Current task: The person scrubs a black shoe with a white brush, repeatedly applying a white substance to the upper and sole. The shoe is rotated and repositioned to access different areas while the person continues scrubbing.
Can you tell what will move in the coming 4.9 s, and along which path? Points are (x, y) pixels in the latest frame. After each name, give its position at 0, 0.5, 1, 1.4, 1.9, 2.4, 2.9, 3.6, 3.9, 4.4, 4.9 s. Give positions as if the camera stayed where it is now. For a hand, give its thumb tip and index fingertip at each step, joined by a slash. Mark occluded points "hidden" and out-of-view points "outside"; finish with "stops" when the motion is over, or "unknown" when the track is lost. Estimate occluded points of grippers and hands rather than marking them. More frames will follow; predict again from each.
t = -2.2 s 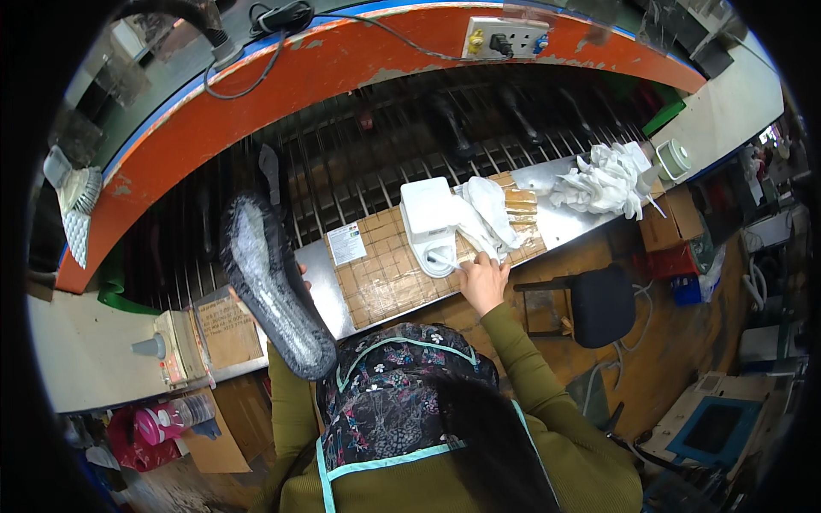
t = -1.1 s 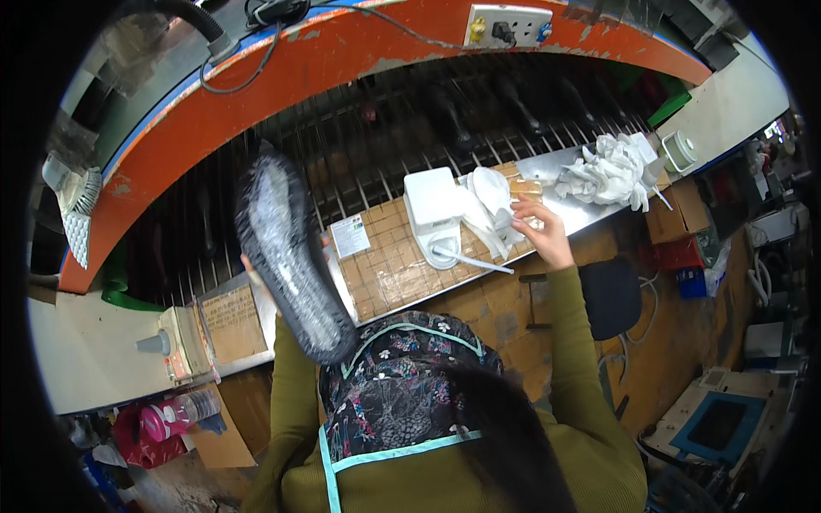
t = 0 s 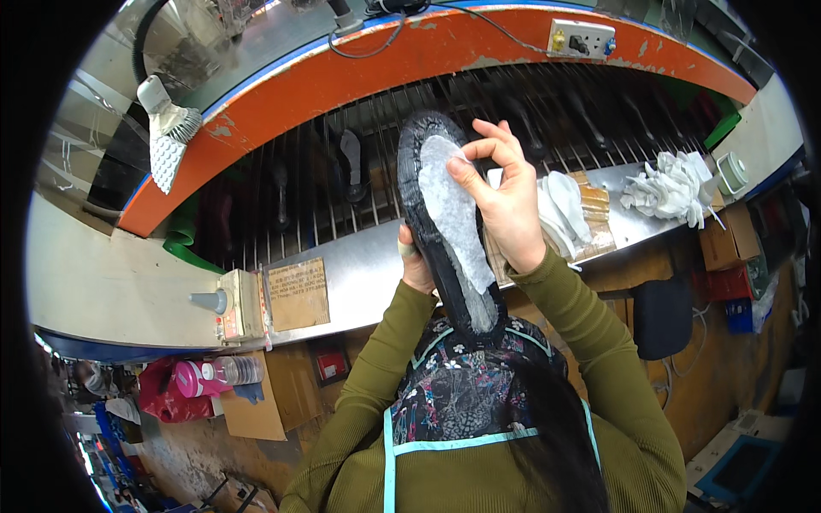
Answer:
black shoe on a last: (448, 231) (438, 224) (442, 218) (439, 219) (431, 220) (441, 216) (446, 226) (463, 238) (457, 245) (419, 238) (417, 234)
white sole-shaped filler pad: (453, 212) (439, 204) (445, 203) (439, 209) (432, 213) (441, 213) (450, 226) (469, 231) (458, 234) (412, 222) (413, 222)
small white brush: (568, 265) (568, 265) (568, 265) (568, 265) (568, 265) (568, 265) hidden hidden hidden (560, 257) (545, 256)
left hand: (395, 225)/(446, 191) (382, 218)/(436, 189) (387, 207)/(441, 185) (383, 209)/(440, 185) (379, 210)/(429, 184) (386, 212)/(441, 189) (399, 218)/(444, 186) (420, 221)/(466, 200) (412, 219)/(463, 208) (363, 219)/(432, 197) (360, 222)/(428, 197)
right hand: (448, 166)/(459, 159) (468, 241)/(482, 225) (464, 273)/(479, 266) (461, 281)/(474, 276) (474, 314)/(451, 268) (465, 287)/(444, 244) (451, 180)/(469, 167) (454, 206)/(501, 122) (523, 244)/(548, 211) (539, 250)/(542, 249) (550, 256)/(547, 264)

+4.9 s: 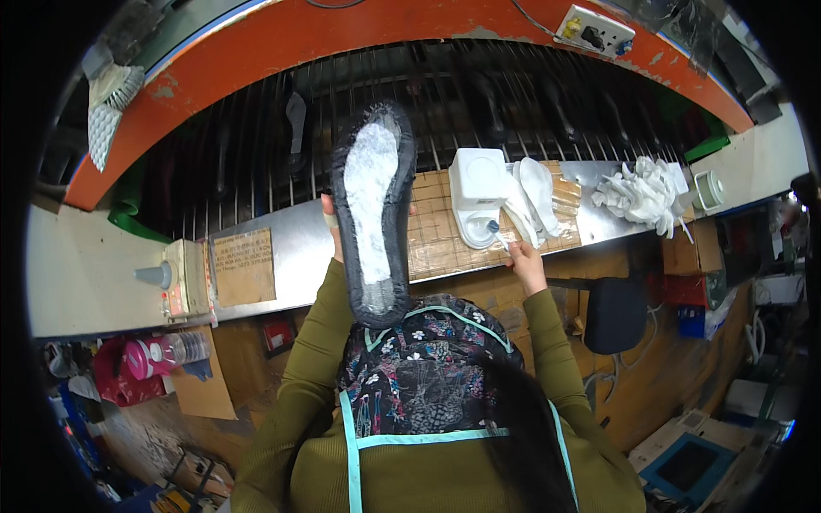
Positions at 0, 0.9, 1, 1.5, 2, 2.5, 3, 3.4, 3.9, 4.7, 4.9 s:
black shoe on a last: (373, 214) (388, 200) (379, 199) (376, 201) (358, 199) (382, 151) hidden hidden hidden hidden hidden
white sole-shaped filler pad: (369, 199) (388, 182) (377, 182) (380, 193) (356, 181) hidden hidden hidden hidden hidden hidden
small white brush: (505, 242) (421, 213) (423, 252) (407, 103) (438, 199) (523, 175) (517, 187) (512, 196) (505, 208) (514, 244) (499, 246)
black shoe on a teal last: (488, 105) (488, 105) (488, 105) (488, 105) (488, 105) (488, 105) (479, 107) (472, 109) (402, 243) (265, 268) (326, 248)
left hand: (311, 198)/(389, 173) (326, 181)/(394, 162) (317, 180)/(386, 162) (321, 194)/(378, 175) (324, 191)/(375, 186) (369, 151)/(386, 148) (337, 213)/(362, 210) (356, 191)/(383, 189) (360, 269)/(397, 243) (312, 235)/(262, 219) (344, 235)/(264, 194)
right hand: (511, 243)/(507, 251) (443, 227)/(442, 213) (439, 256)/(437, 243) (424, 123)/(429, 115) (441, 217)/(438, 213) (514, 190)/(502, 202) (462, 139)/(488, 121) (465, 102)/(478, 108) (489, 230)/(486, 225) (498, 235)/(503, 238) (501, 242)/(499, 250)

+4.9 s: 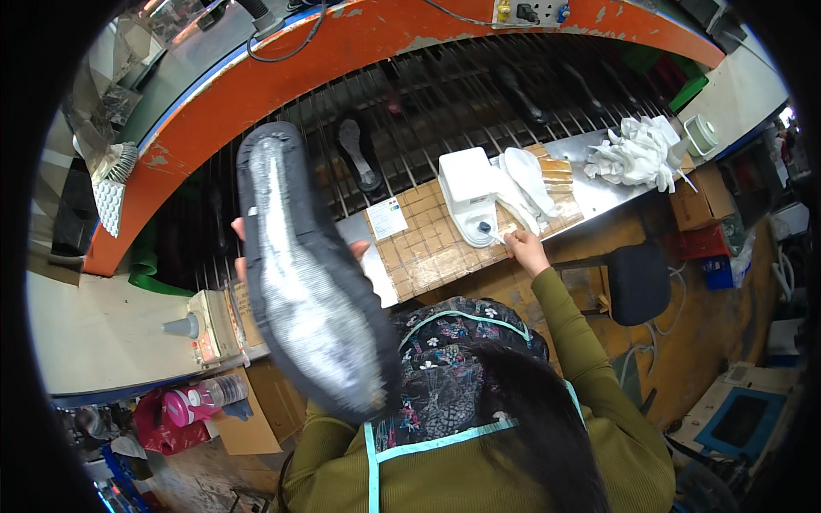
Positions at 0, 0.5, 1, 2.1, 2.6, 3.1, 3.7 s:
small white brush: (500, 239) (485, 208) (409, 189) (386, 166) (397, 208) (442, 248) (416, 201)
black shoe on a teal last: (312, 272) (379, 210) (368, 234) (340, 243) (342, 233) (357, 234) (357, 231)
left hand: (335, 258)/(259, 237) (372, 229)/(343, 206) (396, 235)/(371, 228) (375, 240)/(355, 243) (364, 224)/(347, 227) (381, 228)/(357, 214) (382, 231)/(363, 214)
right hand: (503, 234)/(503, 242) (492, 223)/(496, 209) (423, 200)/(421, 184) (396, 173)/(393, 157) (411, 205)/(406, 193) (449, 258)/(443, 248) (429, 210)/(428, 198)

